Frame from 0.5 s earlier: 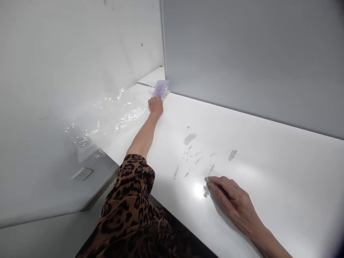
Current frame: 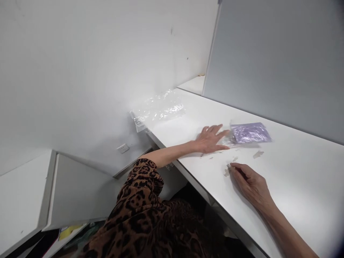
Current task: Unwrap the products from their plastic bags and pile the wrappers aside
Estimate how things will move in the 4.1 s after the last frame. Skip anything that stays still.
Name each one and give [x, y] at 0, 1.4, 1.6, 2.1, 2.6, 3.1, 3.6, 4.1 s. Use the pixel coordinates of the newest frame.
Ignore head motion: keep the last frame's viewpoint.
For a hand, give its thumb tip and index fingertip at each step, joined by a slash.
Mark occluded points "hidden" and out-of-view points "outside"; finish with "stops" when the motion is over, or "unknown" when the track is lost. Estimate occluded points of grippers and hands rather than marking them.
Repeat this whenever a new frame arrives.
large clear plastic wrapper: [159, 109] [166, 56] [178, 62] [186, 85] stops
purple sachet: [250, 133] [250, 133] [250, 133] [250, 133] [255, 132] [308, 147] outside [302, 158]
crinkled clear plastic wrap: [245, 133] [245, 133] [245, 133] [245, 133] [252, 131] [293, 134] outside [336, 140]
left hand: [226, 143]/[226, 129] [165, 73]/[159, 70] [193, 60]/[185, 58] [219, 125]/[220, 123] [243, 126]/[229, 122] [279, 144]/[287, 143] [310, 165]/[289, 137] [287, 145]/[287, 141]
right hand: [233, 168]/[229, 165] [231, 173]/[227, 169] [234, 171]/[228, 167] [234, 166]/[228, 166] [255, 162]/[250, 159] outside/[306, 157] outside [327, 158]/[334, 156]

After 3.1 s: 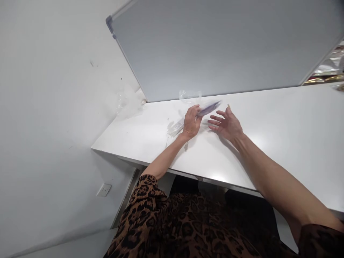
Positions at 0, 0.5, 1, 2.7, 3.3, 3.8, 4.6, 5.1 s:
purple sachet: [209, 109] [231, 109] [211, 116] [231, 119] [222, 127] [213, 120] [227, 125] [225, 129]
purple sachet: hidden hidden hidden [228, 124] [219, 133] hidden hidden hidden
crinkled clear plastic wrap: [200, 105] [224, 89] [216, 99] [222, 142] [216, 146] [212, 141] [222, 147] [222, 149]
left hand: [200, 114]/[203, 111] [219, 117]/[204, 107] [204, 112]/[204, 110] [194, 111]/[213, 117] [215, 122]/[212, 123] [212, 116]/[208, 119] [203, 113]/[204, 118] [199, 113]/[199, 118]
right hand: [222, 105]/[216, 113] [230, 104]/[241, 101] [217, 110]/[223, 106] [234, 105]/[235, 103] [217, 115]/[222, 114] [212, 127]/[218, 111] [218, 135]/[226, 117] [229, 141]/[231, 136]

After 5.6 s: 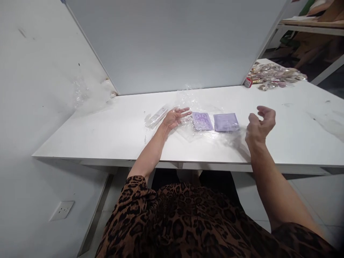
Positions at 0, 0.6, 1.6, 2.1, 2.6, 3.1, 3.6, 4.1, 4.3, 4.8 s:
purple sachet: [202, 121] [195, 119] [211, 124] [206, 117] [206, 117] [226, 105] [226, 114] [223, 115] [233, 115] [233, 115]
crinkled clear plastic wrap: [196, 125] [189, 117] [187, 121] [179, 123] [178, 126] [158, 121] [90, 128] [88, 133] stops
clear plastic bag with black dashes: [156, 116] [156, 116] [156, 116] [156, 116] [156, 116] [156, 116] [156, 116] [156, 116] [156, 116] [165, 111]
left hand: [184, 117]/[178, 113] [181, 119]/[175, 114] [172, 125]/[166, 117] [164, 129]/[157, 121] [162, 133]/[157, 123] [119, 122]/[110, 116] [56, 140]/[50, 138] [88, 151]/[59, 156] [115, 138]/[93, 132] [163, 115]/[162, 113]
right hand: [215, 119]/[216, 112] [198, 122]/[197, 118] [221, 121]/[220, 117] [203, 129]/[199, 125] [204, 121]/[204, 116] [227, 107]/[225, 106] [226, 116]/[228, 113] [220, 115]/[221, 110] [207, 118]/[205, 111] [191, 120]/[188, 119]

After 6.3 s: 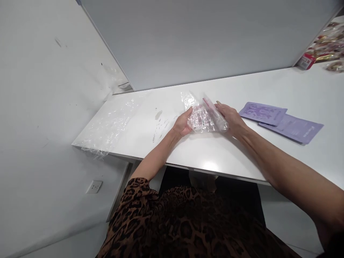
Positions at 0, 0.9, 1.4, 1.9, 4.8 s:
clear plastic bag with black dashes: [202, 116] [192, 114] [186, 112] [184, 114] [114, 133]

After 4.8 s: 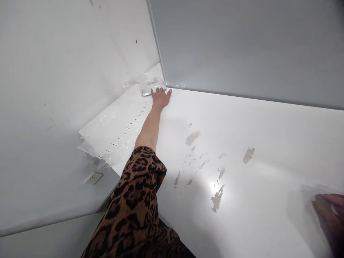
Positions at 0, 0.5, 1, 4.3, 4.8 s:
silver foil pouch: [150, 91] [188, 112] [224, 142] [307, 185] outside
clear plastic film bag: [150, 86] [186, 106] [219, 136] [275, 248] outside
left hand: [171, 89]/[168, 91] [205, 134]/[204, 126] [195, 175]/[198, 153] [289, 185]/[262, 161] outside/[310, 198]

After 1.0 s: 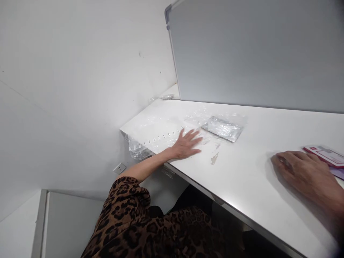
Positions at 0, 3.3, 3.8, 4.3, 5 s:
silver foil pouch: [221, 129] [259, 139] [274, 151] [242, 146] [258, 150]
clear plastic film bag: [218, 125] [248, 178] [261, 187] [275, 187] [269, 198]
left hand: [202, 151]/[205, 139] [254, 144]/[244, 137] [270, 137]/[266, 150] [235, 142]/[238, 142] [239, 137]/[247, 138]
right hand: [278, 161]/[273, 163] [276, 154]/[271, 146] [294, 159]/[291, 152] [309, 155]/[311, 158] [268, 149]/[274, 164]

